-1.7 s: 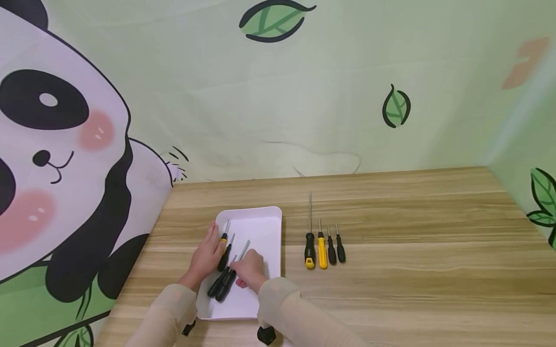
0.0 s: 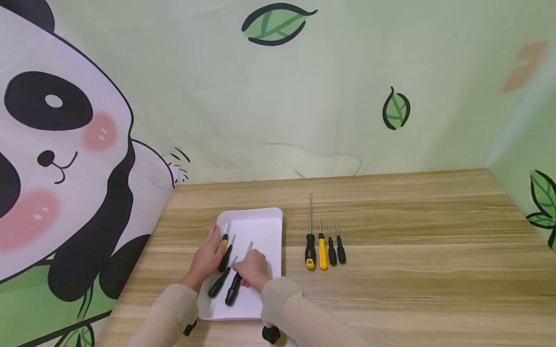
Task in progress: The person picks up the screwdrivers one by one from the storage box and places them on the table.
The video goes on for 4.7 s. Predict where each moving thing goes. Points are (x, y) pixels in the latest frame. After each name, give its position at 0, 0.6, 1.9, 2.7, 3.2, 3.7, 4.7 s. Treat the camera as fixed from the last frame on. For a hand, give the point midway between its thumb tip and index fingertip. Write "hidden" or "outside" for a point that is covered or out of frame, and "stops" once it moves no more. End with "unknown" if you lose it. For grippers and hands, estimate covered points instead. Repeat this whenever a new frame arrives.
large black screwdriver: (238, 277) (240, 277) (251, 269) (256, 258) (267, 252) (281, 250) (317, 235)
right hand: (239, 259) (239, 261) (249, 253) (252, 243) (262, 237) (275, 234) (309, 221)

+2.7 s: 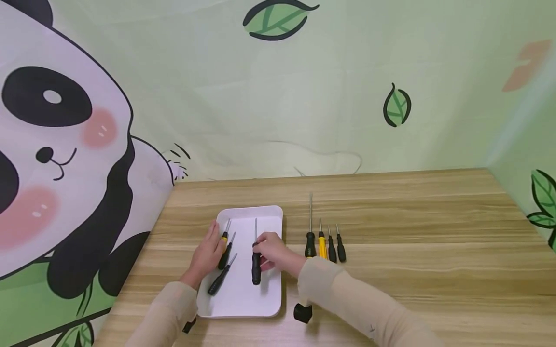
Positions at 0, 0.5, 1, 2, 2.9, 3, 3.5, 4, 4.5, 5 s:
large black screwdriver: (256, 256) (267, 250) (281, 248) (317, 234) (347, 231) (348, 231) (352, 236) stops
right hand: (252, 241) (262, 235) (275, 232) (309, 219) (335, 218) (337, 218) (340, 223) stops

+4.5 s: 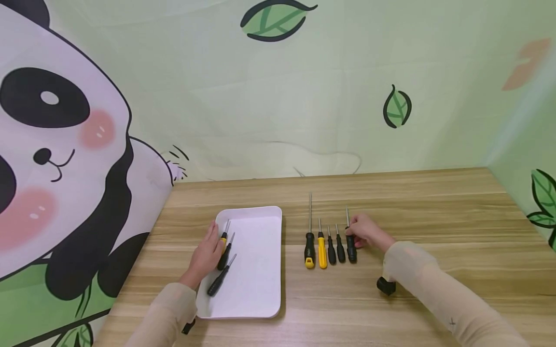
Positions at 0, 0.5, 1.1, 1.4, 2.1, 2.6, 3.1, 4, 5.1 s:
right hand: (339, 227) (339, 227) (339, 227) (339, 226) (343, 219) (341, 211) (331, 210) (305, 213) (267, 229)

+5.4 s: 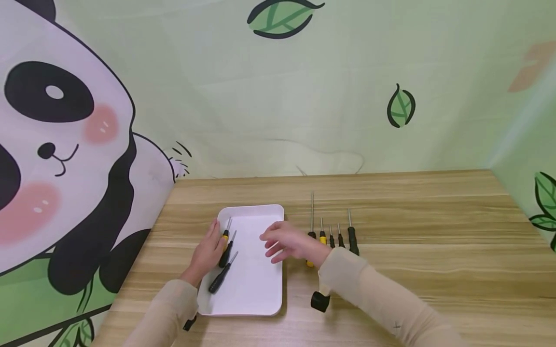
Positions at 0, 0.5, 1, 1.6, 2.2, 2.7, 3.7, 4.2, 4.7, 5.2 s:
right hand: (260, 232) (248, 240) (240, 248) (236, 253) (233, 254) (230, 258) (227, 257) (228, 258) (229, 258) (230, 252)

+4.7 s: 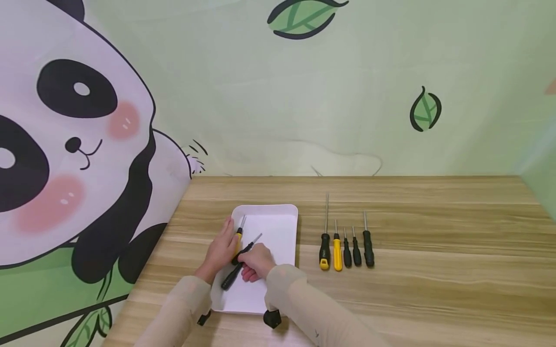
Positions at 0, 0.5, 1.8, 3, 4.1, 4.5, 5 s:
medium black screwdriver: (235, 274) (235, 274) (235, 274) (238, 289) (245, 294) (245, 292) (248, 284)
small black screwdriver: (245, 250) (245, 251) (239, 262) (235, 265) stops
right hand: (241, 256) (242, 250) (240, 257) (240, 273) (244, 282) (245, 281) (246, 271)

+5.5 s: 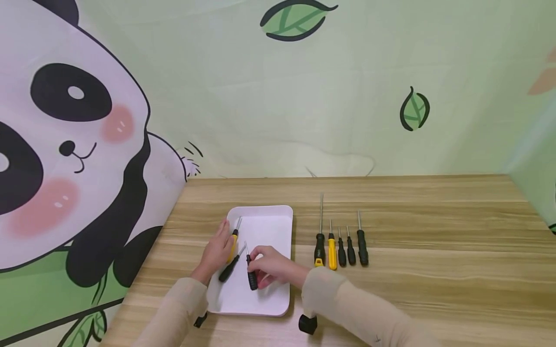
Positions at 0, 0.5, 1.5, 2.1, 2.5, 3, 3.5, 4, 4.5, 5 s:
medium black screwdriver: (251, 271) (272, 257) (341, 242) (366, 236) (372, 238) (375, 242) (375, 245) stops
right hand: (248, 259) (267, 247) (330, 229) (353, 229) (358, 231) (362, 233) (361, 236) stops

